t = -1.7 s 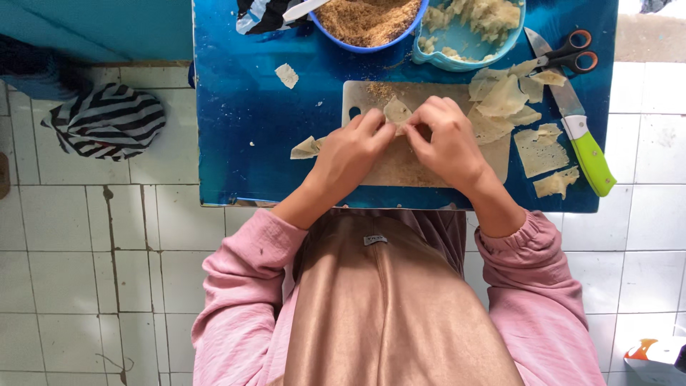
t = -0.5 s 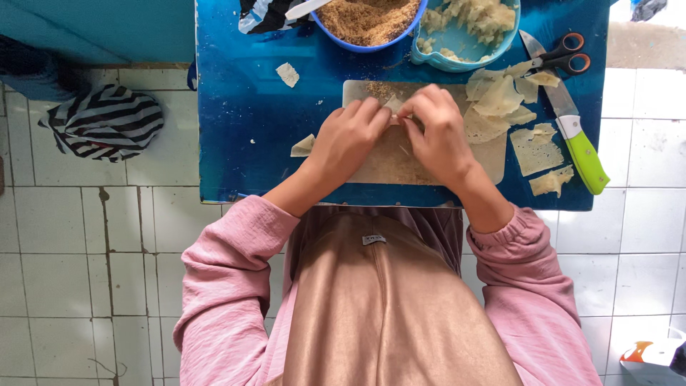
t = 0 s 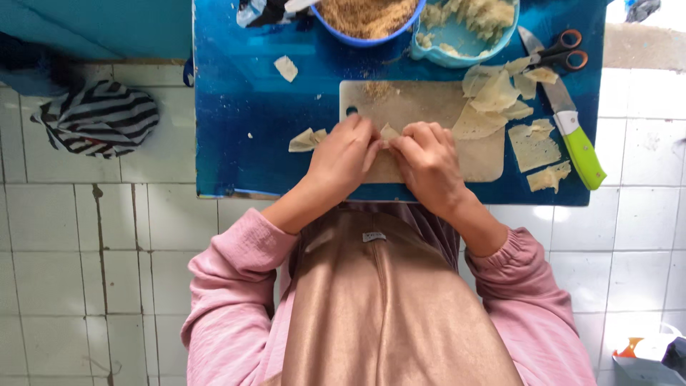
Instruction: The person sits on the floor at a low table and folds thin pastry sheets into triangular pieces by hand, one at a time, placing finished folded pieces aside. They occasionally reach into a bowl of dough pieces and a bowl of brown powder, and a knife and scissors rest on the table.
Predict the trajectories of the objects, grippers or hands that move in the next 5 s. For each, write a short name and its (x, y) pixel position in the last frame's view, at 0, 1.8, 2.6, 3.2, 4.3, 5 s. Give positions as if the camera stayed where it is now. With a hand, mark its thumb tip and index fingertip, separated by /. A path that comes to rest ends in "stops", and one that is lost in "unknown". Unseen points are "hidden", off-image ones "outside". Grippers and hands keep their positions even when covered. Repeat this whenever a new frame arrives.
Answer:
thin pastry sheet: (495, 93) (495, 93) (426, 127) (398, 125) (359, 127) (404, 125)
torn pastry scrap: (301, 142) (301, 142) (301, 142) (301, 142) (355, 129) hidden
left hand: (378, 142)/(372, 134) (297, 122)/(286, 93) (402, 135)/(419, 128) (389, 137)/(379, 112) (347, 116)/(355, 115) (391, 135)/(384, 126)

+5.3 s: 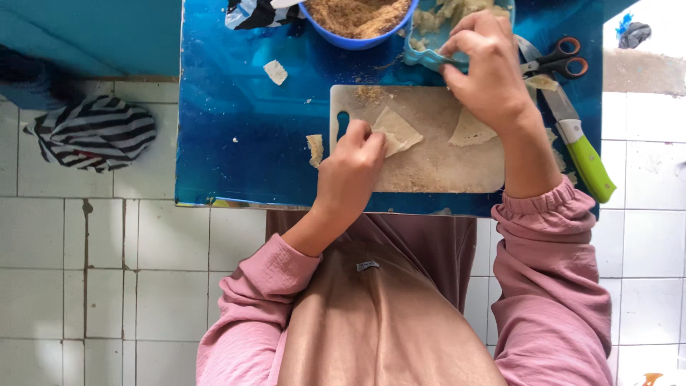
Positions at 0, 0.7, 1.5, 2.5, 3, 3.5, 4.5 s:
white plastic spoon: (285, 2) (285, 2) (285, 2) outside outside (449, 100) outside
thin pastry sheet: (396, 132) (399, 135) (398, 135) (410, 127) (405, 131) (393, 135) (398, 132)
left hand: (383, 143)/(377, 145) (384, 147)/(381, 143) (385, 146)/(380, 145) (391, 137)/(379, 121) (386, 136)/(381, 126) (377, 143)/(366, 119) (380, 136)/(373, 122)
right hand: (449, 68)/(450, 58) (430, 132)/(397, 111) (442, 114)/(431, 94) outside outside (510, 75)/(492, 82) outside

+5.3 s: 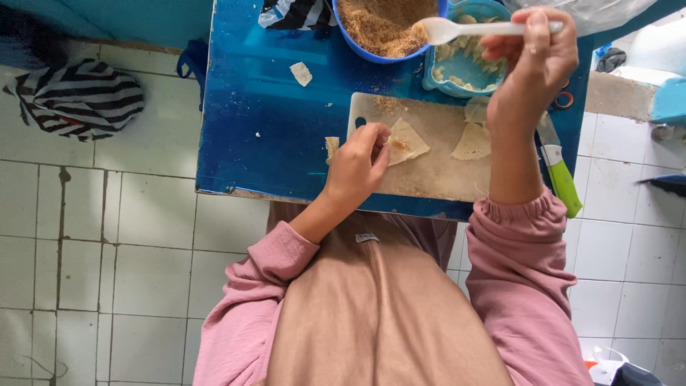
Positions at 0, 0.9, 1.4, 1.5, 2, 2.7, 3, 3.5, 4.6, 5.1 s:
white plastic spoon: (482, 29) (453, 132) (424, 58) (417, 41) stops
thin pastry sheet: (404, 143) (405, 150) (405, 146) (405, 146) (400, 145) (396, 141) (393, 138) (394, 139) (396, 133) (398, 130)
left hand: (388, 146)/(385, 133) (386, 150)/(385, 137) (394, 153)/(393, 149) (394, 153)/(394, 149) (392, 155)/(395, 138) (382, 172)/(392, 154) (388, 158)/(388, 151) (381, 160)/(385, 150) (387, 146)/(385, 140) (382, 143)/(391, 131)
right hand: (541, 20)/(521, 22) (495, 136)/(488, 132) unknown

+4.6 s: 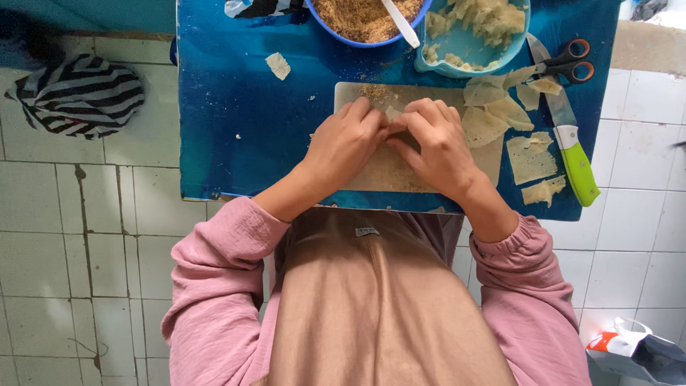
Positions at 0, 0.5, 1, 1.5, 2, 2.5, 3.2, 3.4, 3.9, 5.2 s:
thin pastry sheet: (391, 117) (393, 114) (388, 102) (397, 108) (414, 98) hidden hidden hidden hidden hidden
thin pastry sheet: (483, 127) (483, 127) (483, 127) (483, 127) (483, 127) (483, 127) (414, 152) (400, 154) (407, 134) (407, 134)
small square pastry scrap: (278, 65) (278, 65) (278, 65) (278, 65) (278, 65) (278, 65) (278, 65) (278, 65) (278, 65) (408, 148)
left hand: (383, 132)/(380, 126) (377, 129)/(386, 116) (369, 117)/(384, 86) (289, 79)/(281, 52) (280, 75)/(272, 56) (279, 84)/(271, 61) (424, 157)/(427, 118) (393, 139)/(393, 128) (353, 127)/(347, 110) (396, 138)/(401, 124)
right hand: (395, 141)/(397, 127) (399, 131)/(399, 115) (397, 114)/(398, 103) (403, 118)/(408, 111) (425, 108)/(432, 96) outside/(580, 0) (423, 139)/(425, 136) (413, 153)/(406, 127) (429, 108)/(431, 93) (463, 76)/(466, 70)

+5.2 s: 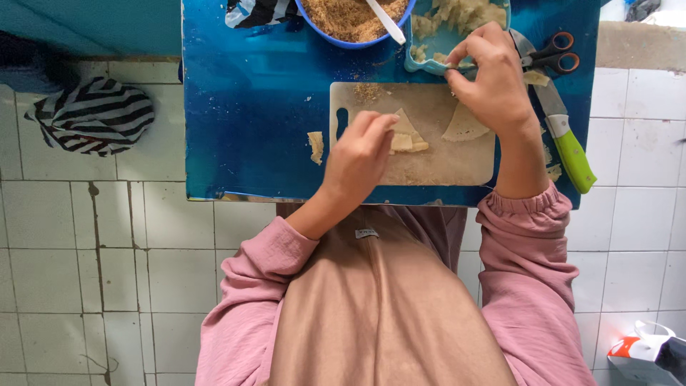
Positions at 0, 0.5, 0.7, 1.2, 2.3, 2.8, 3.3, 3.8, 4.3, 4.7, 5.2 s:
white plastic spoon: (385, 19) (385, 19) (385, 19) (385, 19) outside (405, 9) (447, 147) (420, 158) (386, 1) (399, 18) (399, 18)
left hand: (390, 134)/(393, 120) (381, 139)/(381, 128) (388, 144)/(372, 131) (389, 140)/(378, 128) (394, 139)/(387, 137) (390, 144)/(382, 138) (383, 139)/(380, 130) (389, 138)/(388, 126) (394, 143)/(391, 139) (388, 162)/(410, 147) (379, 158)/(392, 142)
right hand: (453, 75)/(456, 68) (431, 139)/(406, 111) (423, 139)/(402, 112) (453, 72)/(454, 60) outside (484, 8)/(463, 10) (475, 160)/(473, 151) (448, 185)/(439, 178) outside (422, 146)/(430, 144) (412, 148)/(413, 141)

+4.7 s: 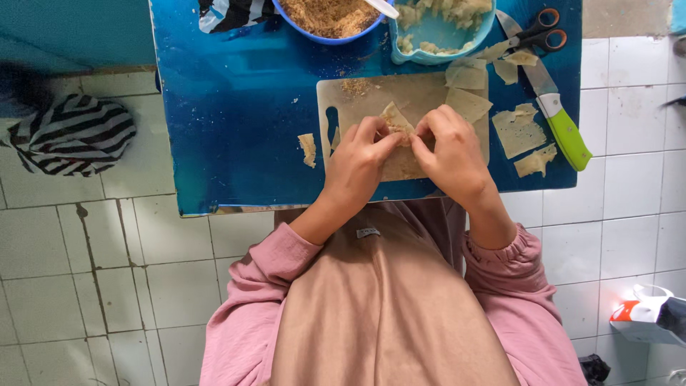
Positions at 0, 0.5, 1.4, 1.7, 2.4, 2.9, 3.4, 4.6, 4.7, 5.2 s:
thin pastry sheet: (396, 123) (389, 123) (389, 121) (390, 117) (387, 115) (383, 118) (386, 116) (386, 111) (385, 108) (380, 101)
left hand: (381, 154)/(402, 137) (371, 151)/(383, 133) (380, 153)/(382, 138) (378, 136)/(380, 128) (381, 134)/(376, 127) (368, 126)/(365, 122) (379, 128)/(373, 125) (380, 120)/(373, 116) (379, 115)/(370, 113) (366, 100)/(362, 92)
right hand: (414, 135)/(422, 131) (404, 137)/(404, 131) (400, 133)/(403, 130) (398, 126)/(403, 124) (397, 132)/(395, 125) (392, 130)/(393, 126) (393, 130)/(394, 125) (396, 122)/(398, 113) (396, 114)/(400, 107) (391, 106)/(388, 87)

